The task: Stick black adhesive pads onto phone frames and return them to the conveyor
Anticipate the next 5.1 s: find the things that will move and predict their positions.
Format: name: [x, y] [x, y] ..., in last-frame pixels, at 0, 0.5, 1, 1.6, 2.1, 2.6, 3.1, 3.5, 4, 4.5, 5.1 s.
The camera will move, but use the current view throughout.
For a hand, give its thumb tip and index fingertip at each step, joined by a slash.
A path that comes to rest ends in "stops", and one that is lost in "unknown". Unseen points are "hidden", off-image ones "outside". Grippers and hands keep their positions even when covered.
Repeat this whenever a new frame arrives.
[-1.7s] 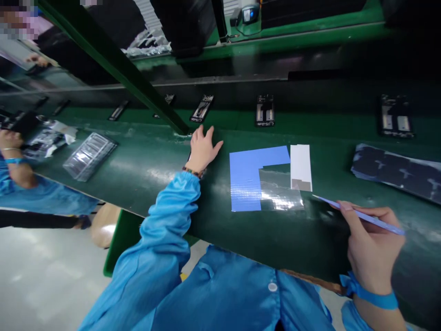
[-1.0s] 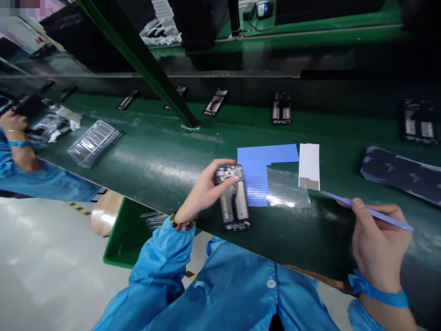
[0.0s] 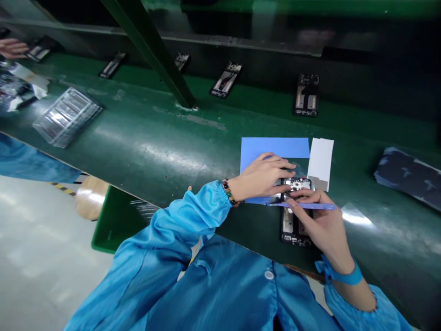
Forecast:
purple tweezers: [305, 205] [337, 191] [351, 194] [404, 238] outside outside [351, 210] [368, 213] [363, 212] [352, 210] [360, 213]
black phone frame: [297, 212] [297, 212] [296, 213] [294, 210] [291, 202] [291, 202] [295, 211] stops
black adhesive pad: hidden hidden hidden hidden [400, 258] [425, 244] [303, 198] [319, 196] [313, 196] [305, 195] [310, 196]
left hand: [289, 187]/[294, 178] [290, 188]/[297, 179] [291, 192]/[294, 192] [292, 195]/[292, 192] [366, 275]/[369, 257] [374, 275]/[374, 248] [291, 192]/[301, 180] [292, 192]/[296, 189] [292, 192]/[299, 181] stops
right hand: [293, 201]/[306, 207] [320, 185]/[335, 192] [335, 188]/[353, 195] [384, 223]/[402, 238] outside outside [335, 199]/[349, 213] [356, 200]/[372, 217] [348, 200]/[364, 216] [338, 199]/[355, 215] [345, 200]/[361, 216]

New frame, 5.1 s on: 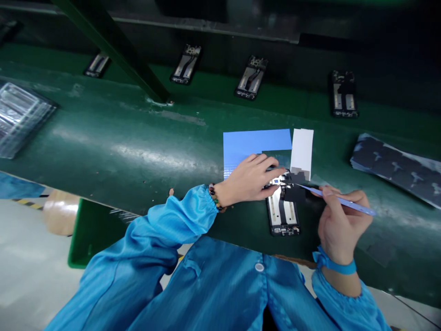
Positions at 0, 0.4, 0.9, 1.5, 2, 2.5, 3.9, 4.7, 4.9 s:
purple tweezers: [338, 200] [323, 196] [324, 197] [351, 189] [342, 174] [340, 174] [320, 239] [364, 221] [363, 220]
black phone frame: [283, 203] [281, 204] [281, 203] [282, 202] [283, 203] [283, 204] [282, 201] hidden [319, 81]
black adhesive pad: [294, 188] [283, 188] [283, 188] [282, 189] hidden hidden [284, 188] hidden [325, 71]
left hand: [277, 184]/[283, 172] [275, 184]/[284, 170] [275, 185]/[283, 172] [275, 184]/[287, 177] [291, 193]/[297, 177] [291, 192]/[295, 178] [277, 240]/[272, 234] [259, 160]/[264, 163] [256, 96]/[262, 98]
right hand: [325, 188]/[338, 202] [308, 187]/[322, 200] [307, 187]/[322, 199] [334, 180]/[351, 191] [325, 168]/[341, 177] [324, 168]/[336, 175] [310, 229]/[322, 238] [354, 209]/[357, 219] [352, 209]/[355, 218]

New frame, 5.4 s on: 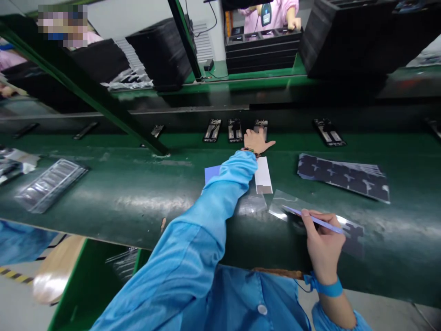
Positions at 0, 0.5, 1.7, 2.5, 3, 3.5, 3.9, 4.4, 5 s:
purple tweezers: [316, 220] [330, 205] [288, 182] [291, 180] [270, 233] [296, 189] [290, 182] [292, 176] [251, 170]
black phone frame: [260, 130] [240, 152] [244, 206] [246, 206] [246, 205] [243, 205] [247, 206] stops
left hand: [271, 141]/[261, 129] [253, 151]/[250, 146] [268, 209]/[266, 194] [267, 207]/[267, 193] [238, 240]/[237, 237] [244, 216]/[243, 216] [260, 192]/[261, 186] [255, 186]/[255, 181] [238, 200]/[237, 190]
right hand: [304, 209]/[312, 219] [313, 196]/[323, 201] [278, 179]/[290, 182] [280, 177]/[295, 182] [259, 228]/[271, 237] [280, 189]/[297, 196] [278, 178]/[292, 183] [279, 172]/[294, 177] [241, 170]/[252, 172]

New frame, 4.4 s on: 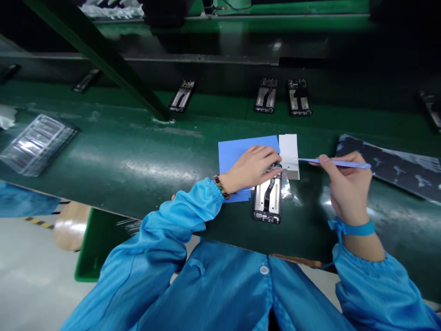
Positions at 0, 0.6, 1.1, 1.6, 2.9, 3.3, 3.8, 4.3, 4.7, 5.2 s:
purple tweezers: [332, 163] [277, 151] [299, 174] [298, 175] outside [319, 183] [304, 183] [304, 182] [303, 182] [431, 184]
black phone frame: [268, 192] [268, 193] [268, 194] [268, 193] [265, 186] [268, 194] [269, 195] [269, 196] [269, 195] [266, 210]
black adhesive pad: [381, 235] [381, 235] [381, 235] [381, 235] [389, 211] [282, 180] [268, 178] [268, 178] [269, 178] [271, 194]
left hand: [279, 170]/[277, 164] [256, 183]/[254, 171] [264, 177]/[268, 169] [265, 176]/[267, 174] [343, 242]/[348, 224] [265, 176]/[266, 165] [265, 177]/[268, 166] [266, 176]/[267, 166] [266, 177]/[271, 172] [258, 257]/[273, 229]
right hand: [315, 157]/[331, 163] [264, 149]/[277, 152] [289, 169]/[303, 177] [289, 169]/[303, 178] [433, 220]/outside [309, 177]/[324, 188] [293, 175]/[307, 185] [293, 175]/[305, 185] [291, 175]/[302, 185] [410, 168]/[401, 166]

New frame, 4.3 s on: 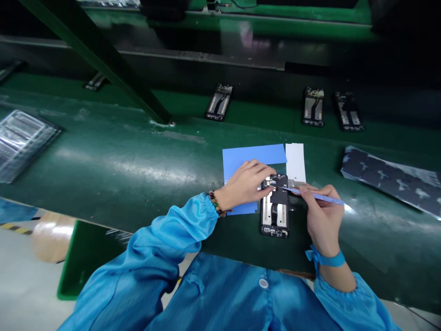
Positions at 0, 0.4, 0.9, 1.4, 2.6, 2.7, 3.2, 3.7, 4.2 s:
purple tweezers: [314, 195] [313, 195] [439, 202] [394, 188] [393, 183] [398, 186] [356, 246] [362, 248] [363, 253]
black phone frame: [274, 206] [275, 205] [272, 222] hidden hidden [327, 105] stops
black phone frame: [314, 107] [314, 107] [314, 107] [314, 107] [333, 97] [316, 111] [262, 196] [272, 202] [275, 209]
black adhesive pad: [278, 191] [280, 191] [281, 208] hidden hidden hidden [352, 104] stops
clear sheet of black adhesive pads: [394, 181] [394, 181] [394, 181] [394, 183] [394, 178] [399, 181] [360, 236] [361, 241] [362, 238]
left hand: [273, 187]/[274, 176] [272, 187]/[277, 182] [266, 273]/[280, 242] unknown
right hand: [302, 187]/[314, 198] [300, 187]/[311, 197] [419, 186]/[407, 181] [367, 182]/[376, 174] [380, 176]/[371, 175] [388, 177]/[377, 178] [343, 243]/[339, 231] [333, 242]/[342, 236] [343, 243]/[344, 237]

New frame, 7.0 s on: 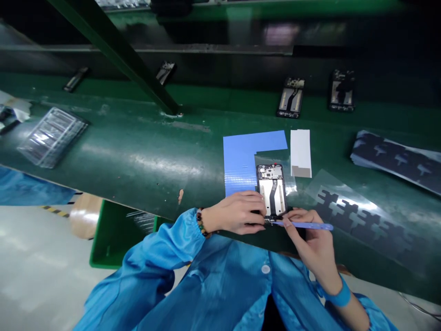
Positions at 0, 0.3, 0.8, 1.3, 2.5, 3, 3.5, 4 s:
purple tweezers: [300, 224] [300, 223] [357, 177] [336, 164] [385, 192] [281, 146] [307, 171] [301, 174]
left hand: [266, 230]/[261, 226] [266, 229]/[262, 226] [286, 219]/[280, 208] [294, 185]/[292, 175] [301, 192]/[296, 175] [289, 186]/[276, 161] [267, 179]/[270, 168] [266, 179]/[270, 175]
right hand: [285, 219]/[294, 225] [284, 220]/[293, 226] [334, 173]/[344, 174] [318, 162]/[329, 165] [360, 185]/[374, 190] [267, 144]/[278, 147] [293, 169]/[306, 174] [289, 170]/[298, 174]

